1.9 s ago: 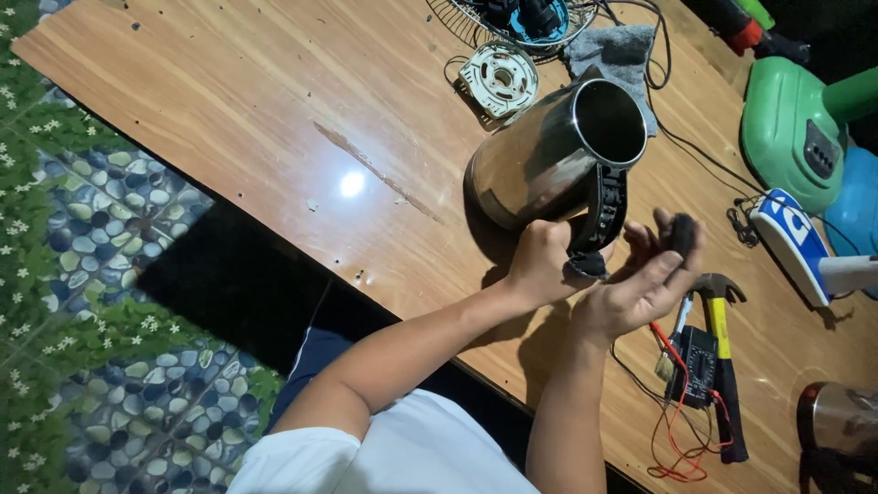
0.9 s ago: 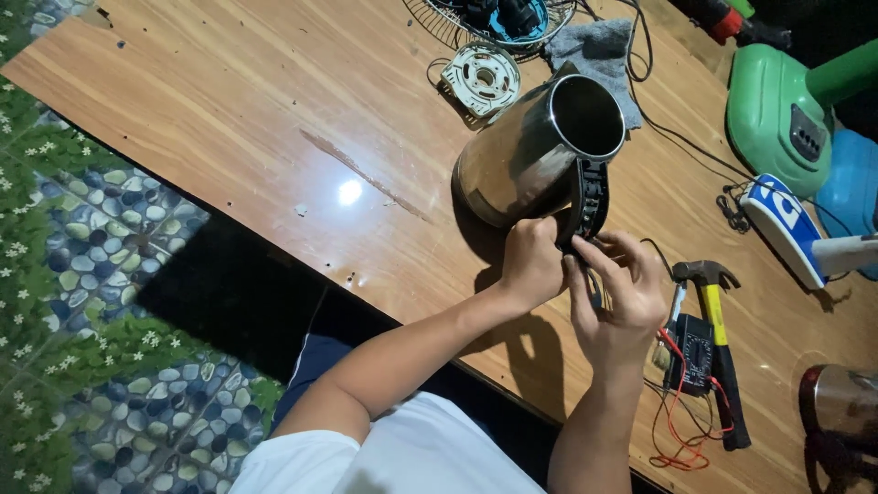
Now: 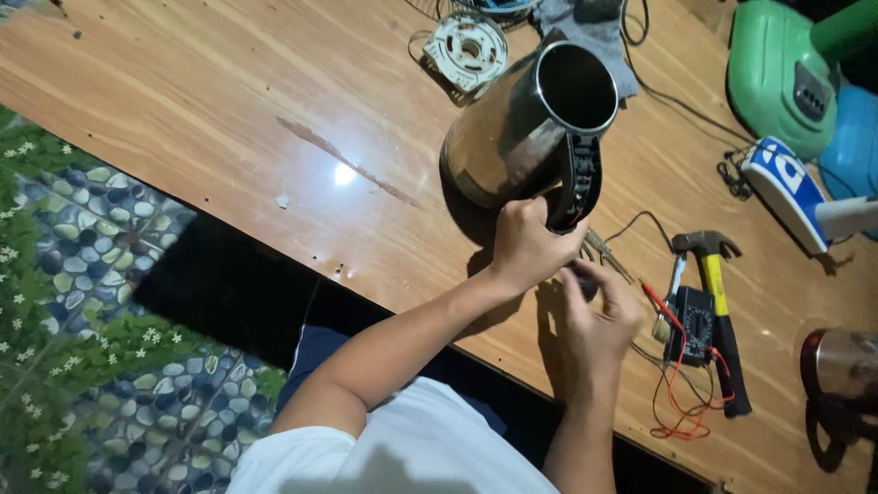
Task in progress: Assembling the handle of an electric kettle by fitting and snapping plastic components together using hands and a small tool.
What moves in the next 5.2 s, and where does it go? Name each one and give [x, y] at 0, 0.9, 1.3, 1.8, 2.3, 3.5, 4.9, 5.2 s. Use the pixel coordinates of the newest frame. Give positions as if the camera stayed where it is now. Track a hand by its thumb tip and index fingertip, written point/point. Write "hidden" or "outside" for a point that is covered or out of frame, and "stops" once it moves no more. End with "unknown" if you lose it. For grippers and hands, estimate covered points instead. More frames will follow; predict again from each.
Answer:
long black plastic handle cover: [583, 280] [617, 275] stops
small black plastic clip: hidden [607, 254] [612, 221] [606, 175] [606, 171] [570, 170] hidden hidden
left hand: [598, 212]/[556, 234] [590, 203]/[542, 245] [577, 205]/[541, 246] [556, 227]/[532, 241] [574, 223]/[541, 241] [566, 232]/[528, 248] [555, 232]/[528, 245] [558, 229]/[553, 227]
right hand: [564, 273]/[573, 264] [591, 264]/[599, 237] [646, 201]/[648, 206] [609, 182]/[621, 161] [607, 181]/[621, 160] [564, 198]/[569, 178] [586, 216]/[592, 194] [535, 286]/[557, 255]

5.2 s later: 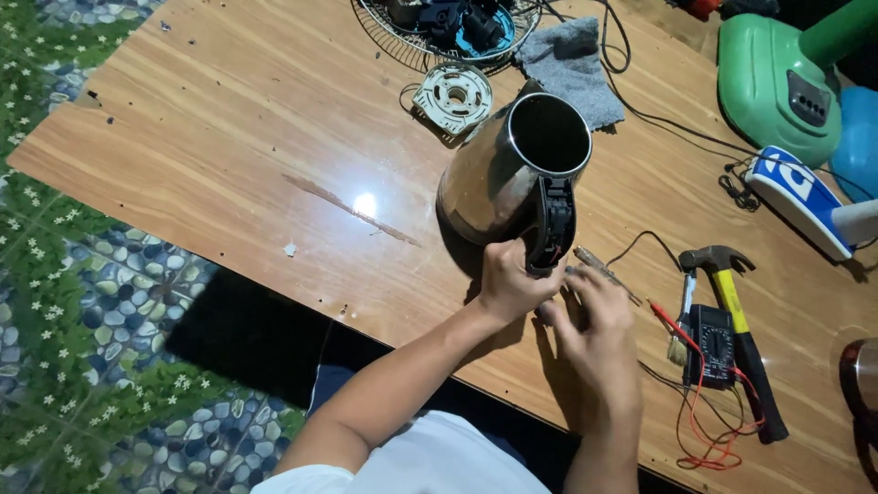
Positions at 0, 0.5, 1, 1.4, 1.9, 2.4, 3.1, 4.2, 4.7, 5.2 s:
oval black plastic switch button: [545, 313] [600, 280] [608, 228] [559, 217] stops
left hand: [559, 253]/[553, 252] [560, 249]/[536, 273] [562, 251]/[533, 272] [560, 256]/[531, 273] [557, 248]/[528, 272] [558, 245]/[533, 278] [554, 259]/[525, 274] [555, 235]/[539, 269] [557, 256]/[533, 273] [555, 242]/[536, 270]
right hand: [545, 310]/[564, 279] [588, 287]/[599, 270] [602, 236]/[615, 210] [549, 223]/[572, 213] [548, 230]/[566, 221] [552, 231]/[568, 203] [554, 230]/[563, 204] [546, 229]/[561, 194] [556, 224]/[568, 195] [555, 230]/[570, 207]

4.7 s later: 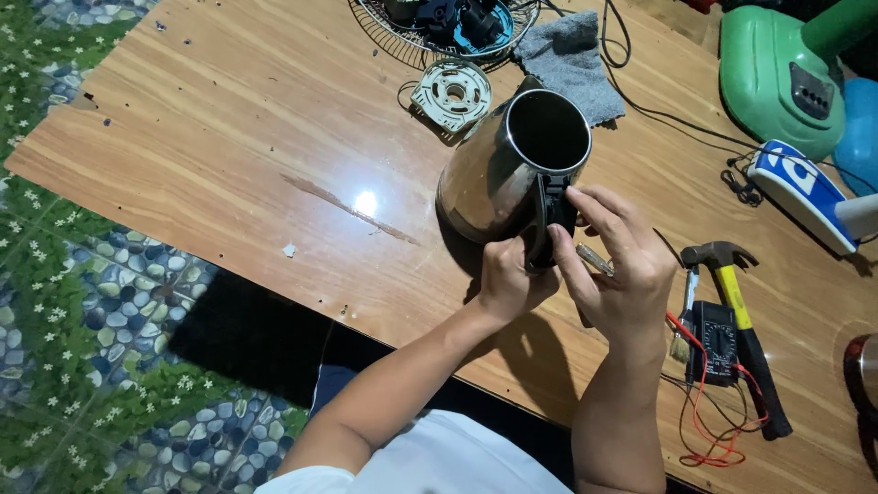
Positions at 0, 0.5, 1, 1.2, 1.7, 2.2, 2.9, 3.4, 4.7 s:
oval black plastic switch button: [560, 213] [559, 215] [557, 218] [552, 216] [566, 211] [588, 257] [602, 247] [600, 235] [606, 234]
right hand: [556, 221]/[568, 191] [555, 228]/[570, 204] [558, 233]/[563, 197] [557, 234]/[556, 209] [564, 221]/[579, 202] [574, 268]/[560, 238] [576, 230]/[575, 221] [551, 233]/[566, 195] [546, 239]/[568, 199]

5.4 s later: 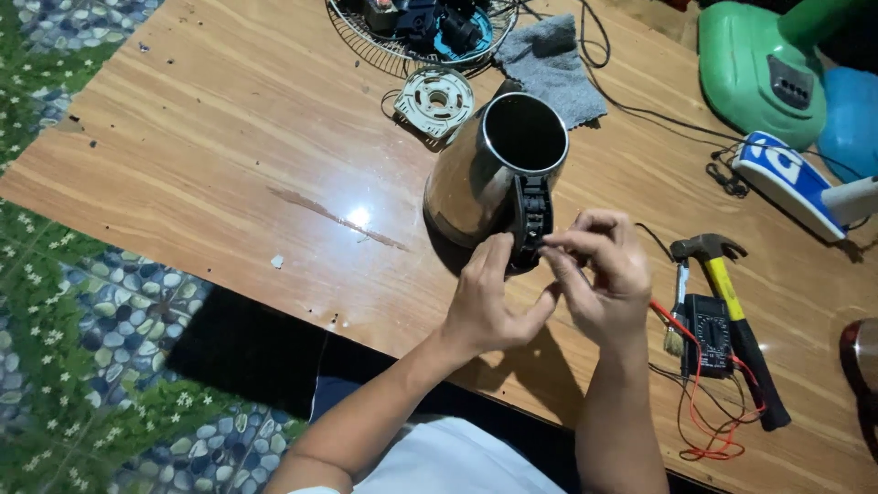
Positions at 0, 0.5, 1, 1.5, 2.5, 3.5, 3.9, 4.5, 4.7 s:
oval black plastic switch button: hidden hidden [597, 224] [590, 248] [542, 221] stops
left hand: [551, 289]/[530, 258] [538, 243]/[520, 198] [534, 238]/[535, 250] [543, 237]/[537, 258] [533, 240]/[531, 257] [529, 234]/[530, 252] [533, 248]/[540, 251] [529, 245]/[536, 256] [527, 244]/[535, 258]
right hand: [544, 247]/[547, 239] [548, 222]/[548, 212] [550, 221]/[550, 202] [563, 243]/[576, 219] [536, 237]/[543, 198] [543, 229]/[547, 200] [544, 232]/[547, 206] [535, 238]/[543, 209] [536, 235]/[546, 208]

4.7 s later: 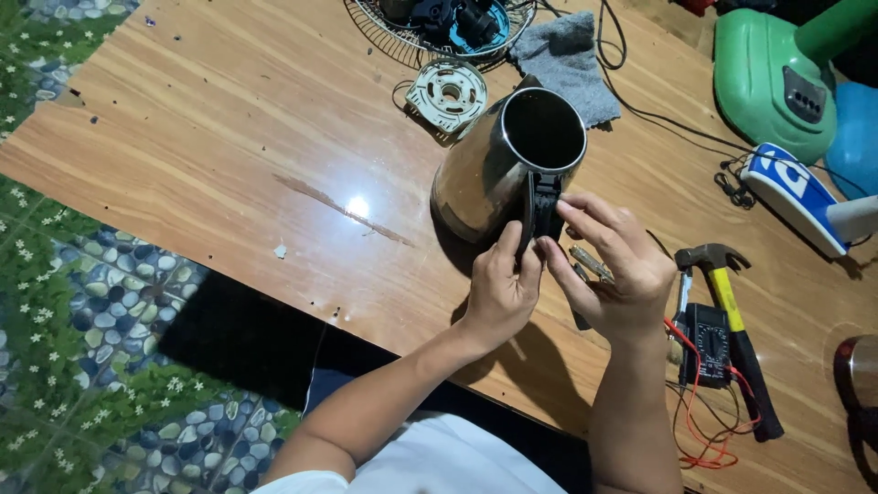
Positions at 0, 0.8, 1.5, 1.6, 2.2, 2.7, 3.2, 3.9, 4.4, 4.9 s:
long black plastic handle cover: [579, 310] [579, 310] [579, 310] [579, 310] [579, 310] [579, 310] [579, 310] [579, 310] [579, 310] [590, 285]
left hand: [533, 243]/[541, 258] [536, 241]/[542, 253] [535, 242]/[542, 254] [537, 239]/[543, 252] [533, 246]/[541, 255] [564, 271]/[551, 256] [546, 176]/[569, 209] [541, 177]/[567, 237] [533, 178]/[569, 238] [539, 175]/[578, 235]
right hand: [544, 234]/[556, 208] [544, 228]/[560, 200] [545, 227]/[558, 191] [550, 228]/[563, 192] [545, 229]/[555, 199] [547, 229]/[560, 197] [547, 228]/[564, 189] [544, 230]/[561, 187] [569, 279]/[600, 238] [568, 294]/[595, 270]

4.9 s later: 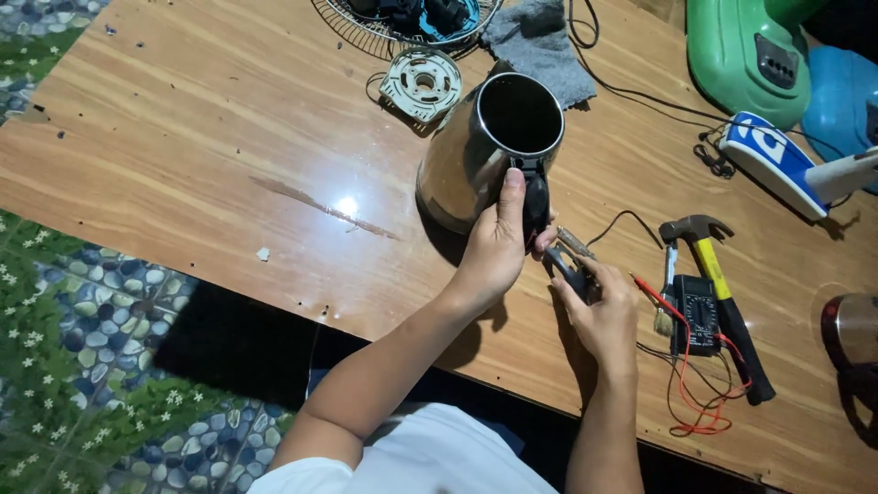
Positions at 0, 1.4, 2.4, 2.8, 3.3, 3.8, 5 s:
stainless steel electric kettle: [490, 154] [479, 160] [487, 164] [498, 167] [504, 168] stops
long black plastic handle cover: [569, 274] hidden hidden [336, 188] [316, 174] [324, 162] [417, 247]
oval black plastic switch button: [536, 200] [544, 192] [560, 195] [562, 193] [565, 197] [568, 199] hidden
left hand: [514, 168]/[557, 226] [516, 189]/[559, 213] [361, 149]/[401, 138] [491, 42]/[506, 42] [500, 73]/[512, 75] [507, 76]/[503, 71] [501, 69]/[514, 90]
right hand: [553, 284]/[577, 259] [532, 214]/[562, 198] [543, 210]/[568, 175] [543, 207]/[568, 180] [553, 215]/[570, 190] [552, 206]/[574, 190] [574, 195]/[577, 182]

